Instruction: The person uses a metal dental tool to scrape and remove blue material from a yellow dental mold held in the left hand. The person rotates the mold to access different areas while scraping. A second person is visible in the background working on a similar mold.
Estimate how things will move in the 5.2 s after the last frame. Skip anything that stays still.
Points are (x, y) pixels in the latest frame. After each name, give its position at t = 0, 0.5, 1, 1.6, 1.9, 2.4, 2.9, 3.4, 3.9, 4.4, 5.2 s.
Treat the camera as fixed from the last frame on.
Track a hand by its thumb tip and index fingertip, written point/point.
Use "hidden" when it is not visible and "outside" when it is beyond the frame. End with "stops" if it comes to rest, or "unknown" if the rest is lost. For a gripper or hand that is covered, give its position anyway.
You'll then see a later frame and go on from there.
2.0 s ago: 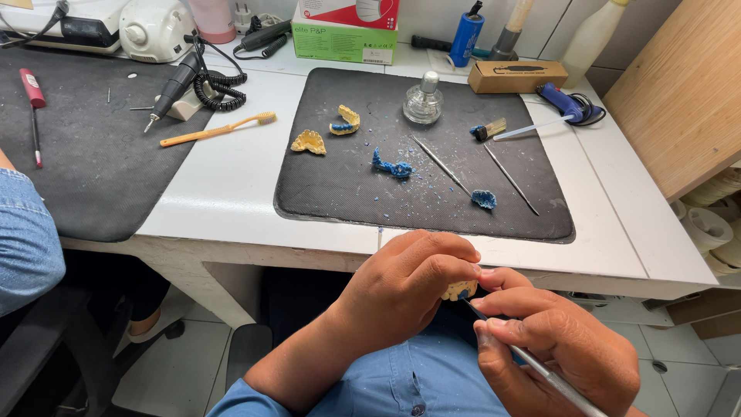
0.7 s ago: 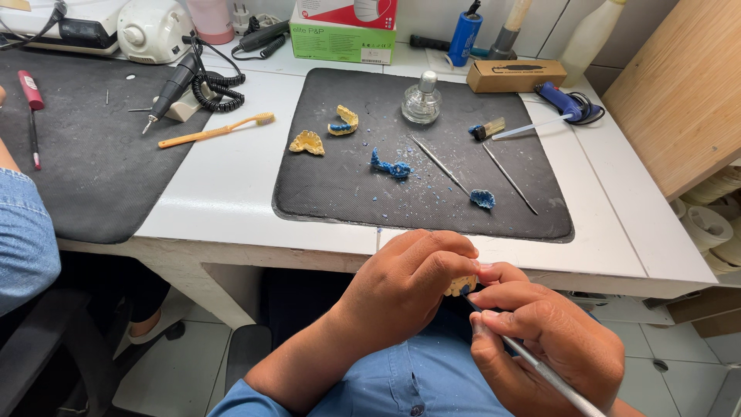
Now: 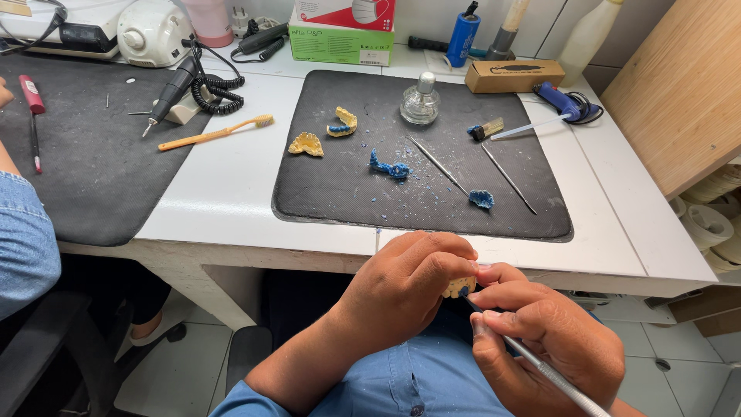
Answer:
yellow dental mold with a blue wax tooth: (460, 286) (455, 279) (441, 294) (438, 281) (413, 197) (425, 210) (432, 215) (428, 206) (434, 209) (440, 199) (432, 212)
silver metal carving knife: (540, 365) (560, 359) (643, 312) (528, 225) (506, 225) (474, 222) (486, 242) (482, 233) (481, 225) (490, 232) (485, 237)
left hand: (456, 280)/(469, 267) (448, 283)/(462, 262) (458, 306)/(456, 278) (441, 282)/(452, 274) (418, 203)/(428, 181) (422, 215)/(432, 205) (435, 217)/(436, 200) (441, 226)/(440, 196) (434, 229)/(436, 195) (425, 202)/(423, 190) (427, 223)/(428, 196)
right hand: (475, 317)/(491, 317) (487, 319)/(501, 319) (595, 228)/(575, 223) (501, 186)/(509, 187) (479, 201)/(481, 198) (433, 218)/(447, 204) (442, 224)/(453, 208) (438, 224)/(451, 212) (440, 215)/(446, 200) (445, 218)/(453, 208) (440, 222)/(454, 206)

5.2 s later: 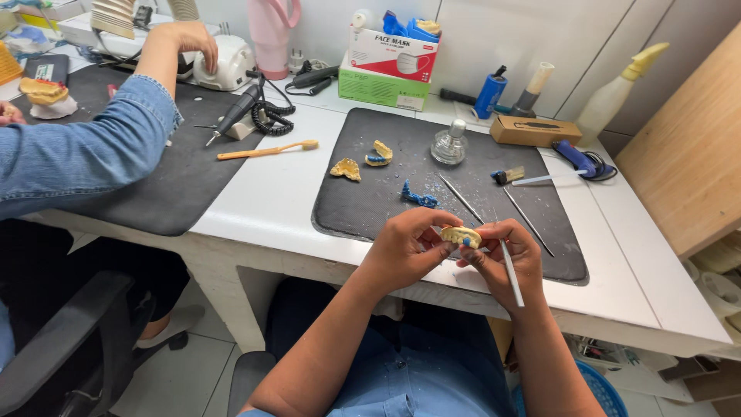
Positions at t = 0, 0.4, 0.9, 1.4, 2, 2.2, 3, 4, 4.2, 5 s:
yellow dental mold with a blue wax tooth: (461, 237) (455, 235) (458, 230) (453, 231) (452, 232) (453, 233) (444, 228) (452, 225) (455, 228) (458, 232)
left hand: (457, 246)/(459, 222) (455, 248)/(457, 227) (466, 236)/(467, 231) (459, 231)/(452, 242) (466, 234)/(457, 236) (476, 245)/(459, 240) (450, 220)/(456, 200) (468, 246)/(464, 208) (469, 250)/(466, 211) (474, 255)/(471, 217)
right hand: (467, 249)/(481, 235) (460, 252)/(469, 237) (468, 249)/(469, 229) (462, 251)/(464, 234) (463, 249)/(465, 245) (463, 249)/(467, 245) (474, 245)/(461, 240) (476, 228)/(482, 226) (475, 236)/(480, 231) (476, 235)/(482, 237)

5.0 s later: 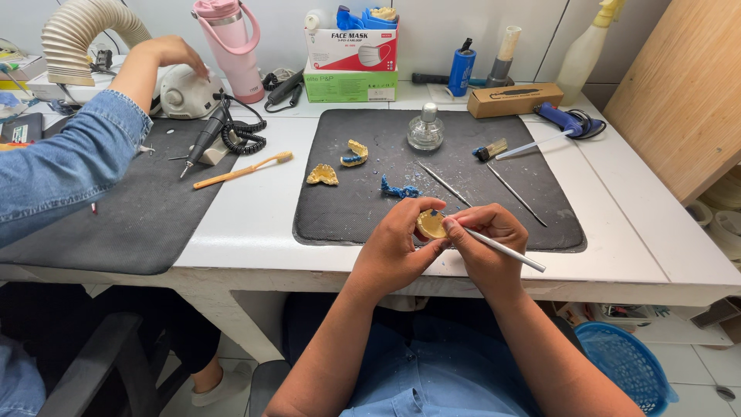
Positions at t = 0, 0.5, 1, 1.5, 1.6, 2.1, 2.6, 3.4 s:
left hand: (451, 244)/(443, 206) (445, 243)/(439, 207) (439, 237)/(427, 197) (441, 237)/(434, 201) (440, 238)/(434, 202) (441, 240)/(435, 204) stops

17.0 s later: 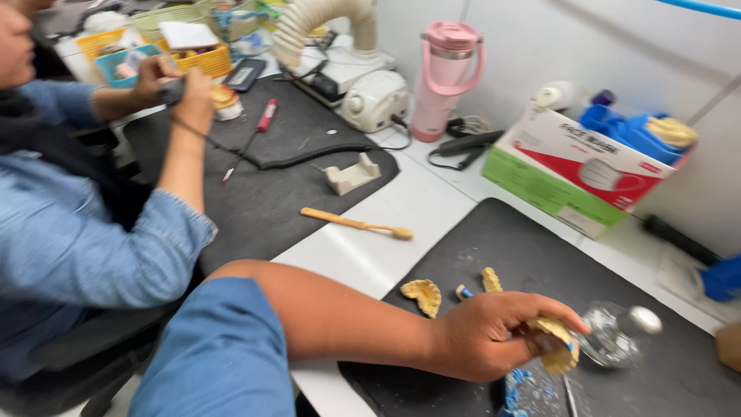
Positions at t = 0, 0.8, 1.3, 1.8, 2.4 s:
yellow dental mold with a blue wax tooth: (556, 344) (555, 358) (556, 359) (553, 366) (551, 372)
left hand: (551, 350)/(572, 335) (560, 369)/(568, 346) (556, 383)/(583, 349) (552, 387)/(582, 352) (550, 388)/(578, 356)
right hand: (655, 396)/(651, 392) (654, 381)/(665, 359) (612, 412)/(622, 393) outside/(620, 402) outside

